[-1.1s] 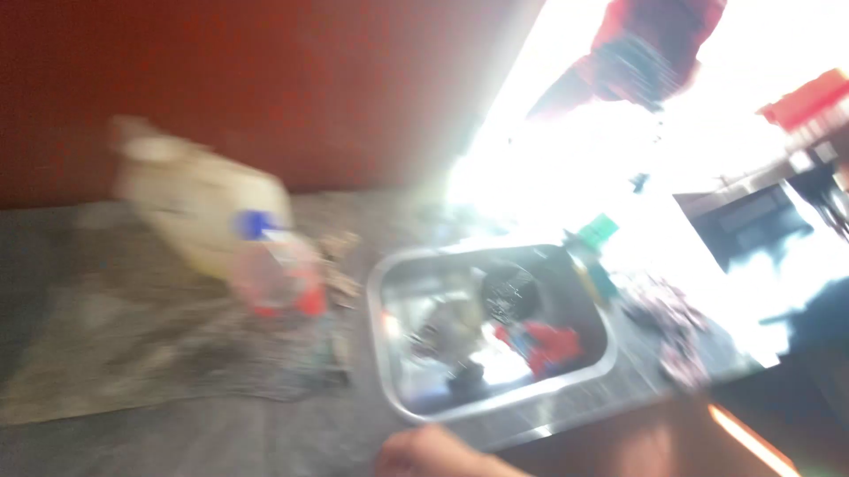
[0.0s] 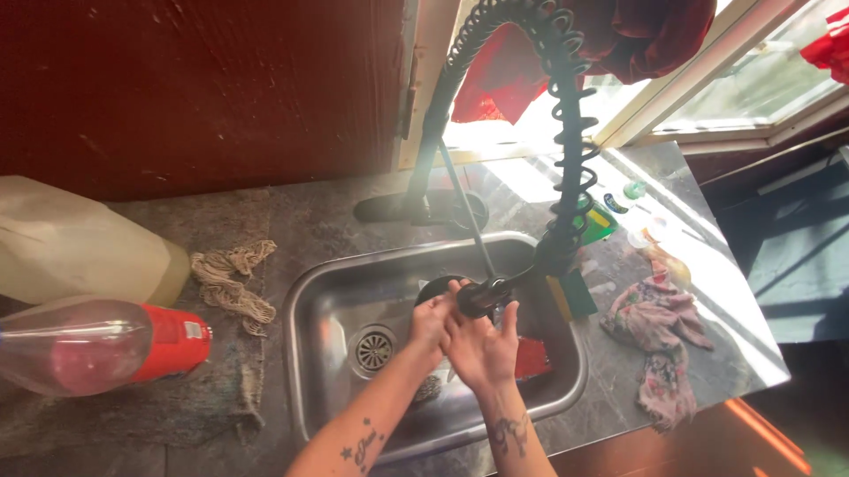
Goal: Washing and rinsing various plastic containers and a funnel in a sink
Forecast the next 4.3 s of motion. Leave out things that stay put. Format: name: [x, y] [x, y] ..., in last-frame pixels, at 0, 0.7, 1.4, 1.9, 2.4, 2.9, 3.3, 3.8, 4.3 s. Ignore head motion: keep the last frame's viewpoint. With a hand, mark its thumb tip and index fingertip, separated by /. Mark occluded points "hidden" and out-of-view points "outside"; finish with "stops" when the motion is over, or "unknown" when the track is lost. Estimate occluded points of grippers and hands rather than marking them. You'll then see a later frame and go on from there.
black plastic funnel: [444, 302] [444, 302] [465, 310] [481, 321] [465, 306] [459, 316] [468, 327] [436, 325] [407, 324]
left hand: [457, 290]/[452, 303] [418, 316]/[391, 305] [430, 300]/[422, 294] [471, 344]/[449, 315] [456, 315]/[461, 338] [473, 354]/[429, 304] [461, 318]/[459, 310] [432, 296]/[441, 337] [382, 366]/[365, 346]
right hand: [515, 301]/[462, 282] [443, 304]/[442, 301] [473, 350]/[460, 342] [508, 320]/[507, 307] [495, 308]/[496, 290] [471, 299]/[466, 301] [480, 299]/[474, 302] [455, 315]/[450, 309] [448, 319]/[444, 316]

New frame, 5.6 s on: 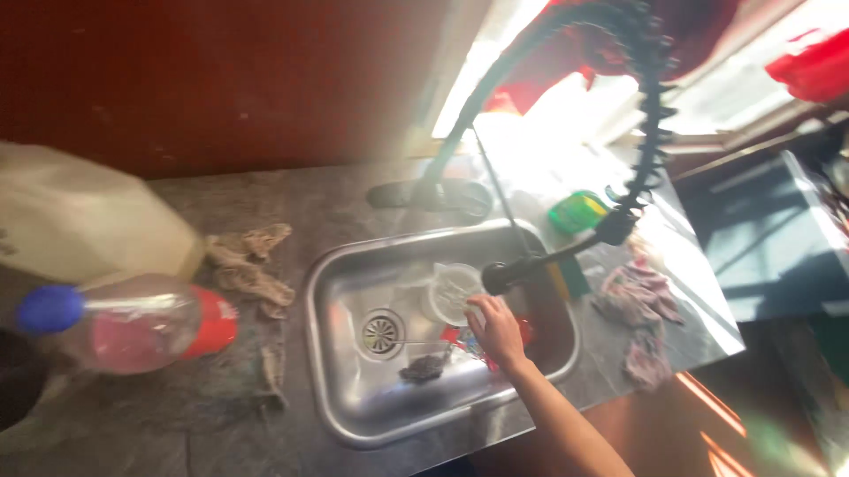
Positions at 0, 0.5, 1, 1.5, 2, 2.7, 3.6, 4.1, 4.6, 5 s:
translucent plastic measuring jug: [454, 293] [454, 293] [457, 296] [423, 344] [390, 322] [436, 336] [415, 337] [398, 341] [382, 334] [400, 350]
yellow and green sponge: [570, 274] [520, 284] [464, 295] [497, 306] [494, 302] hidden hidden [405, 330] [389, 353] [414, 318]
left hand: [63, 346]/[39, 333] [446, 381]/[436, 366] [459, 323]/[461, 345] [462, 354]/[429, 361] [422, 359]/[416, 367] [463, 380]/[436, 390] [443, 393]/[414, 387] [443, 386]/[409, 388] [419, 386]/[389, 386] [431, 378]/[401, 388]
right hand: [470, 315]/[468, 301] [547, 280]/[566, 281] [475, 298]/[468, 297] [487, 298]/[478, 289] [485, 305]/[481, 294] [394, 350]/[372, 340] [371, 330]/[359, 320] [418, 366]/[406, 362] [392, 353]/[392, 355] [439, 346]/[418, 335]

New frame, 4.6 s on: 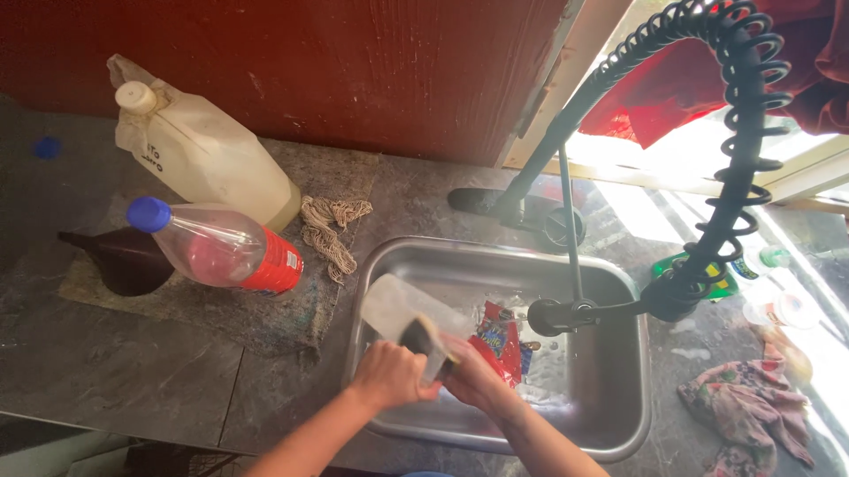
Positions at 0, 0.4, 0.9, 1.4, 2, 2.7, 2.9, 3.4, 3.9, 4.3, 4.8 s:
translucent plastic measuring jug: [411, 318] [416, 336] [422, 338] [485, 329] [486, 327] [489, 329] [506, 351] [520, 345] [494, 337] [444, 291] [446, 280]
yellow and green sponge: [427, 344] [448, 315] [482, 332] [515, 308] [522, 303] [569, 278] [582, 271] [616, 253] stops
red and blue plastic wrapper: [499, 342] [499, 342] [499, 342] [499, 342] [499, 342] [499, 342] [499, 342] [499, 342] [499, 342] [521, 352] [558, 369]
left hand: [439, 385]/[412, 373] [450, 380]/[420, 378] [456, 394]/[426, 382] [483, 342]/[461, 361] [511, 360]/[482, 367] [499, 347]/[475, 368] [511, 359]/[480, 373] [501, 350]/[484, 361] [491, 327]/[468, 327] [482, 341]/[463, 321] [476, 343]/[472, 327]
right hand: [429, 346]/[428, 347] [465, 352]/[446, 332] [477, 333]/[479, 325] [513, 297]/[522, 287] [509, 294]/[513, 313] [581, 304]/[588, 303] [602, 268]/[602, 264] [543, 328]/[549, 329] [537, 330]/[532, 333] [500, 366]/[503, 322] [530, 381]/[532, 365]

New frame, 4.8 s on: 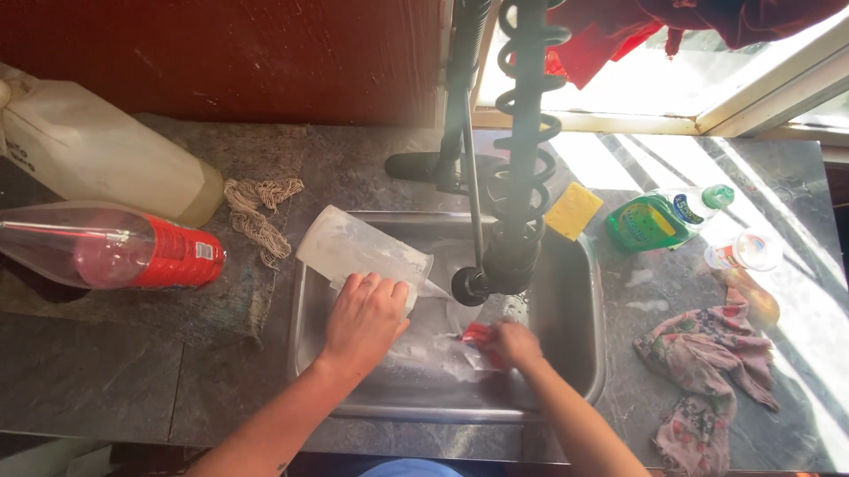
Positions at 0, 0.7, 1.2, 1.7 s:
translucent plastic measuring jug: [365, 258] [348, 277] [365, 278] [447, 297]
red and blue plastic wrapper: [482, 343] [468, 333] [446, 370] [503, 386]
left hand: [404, 321]/[394, 306] [396, 330]/[378, 319] [409, 327]/[386, 311] [422, 319]/[419, 315]
right hand: [486, 350]/[489, 334] [471, 333]/[467, 327] [460, 367]/[449, 363] [516, 387]/[520, 390]

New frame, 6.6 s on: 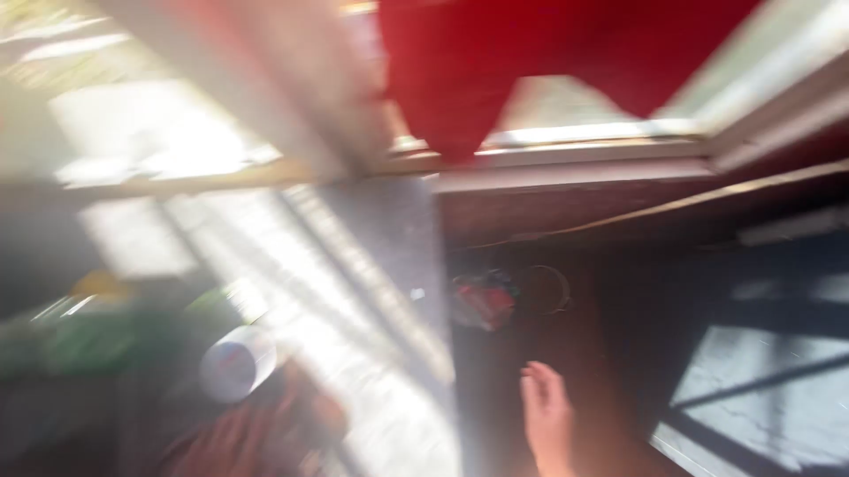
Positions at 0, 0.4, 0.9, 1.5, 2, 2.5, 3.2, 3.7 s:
pink patterned cloth: [245, 437] outside outside outside [205, 472] [431, 365] [250, 407] [84, 446]
green dish soap bottle: [93, 342] [93, 342] [93, 342] [93, 342] [126, 340] [80, 323] [37, 278] [37, 278]
left hand: [275, 473]/[270, 402] outside outside outside [6, 450]/outside outside outside outside
right hand: [525, 379]/[529, 365] outside outside/[71, 472] outside outside [382, 345]/[426, 298] unknown

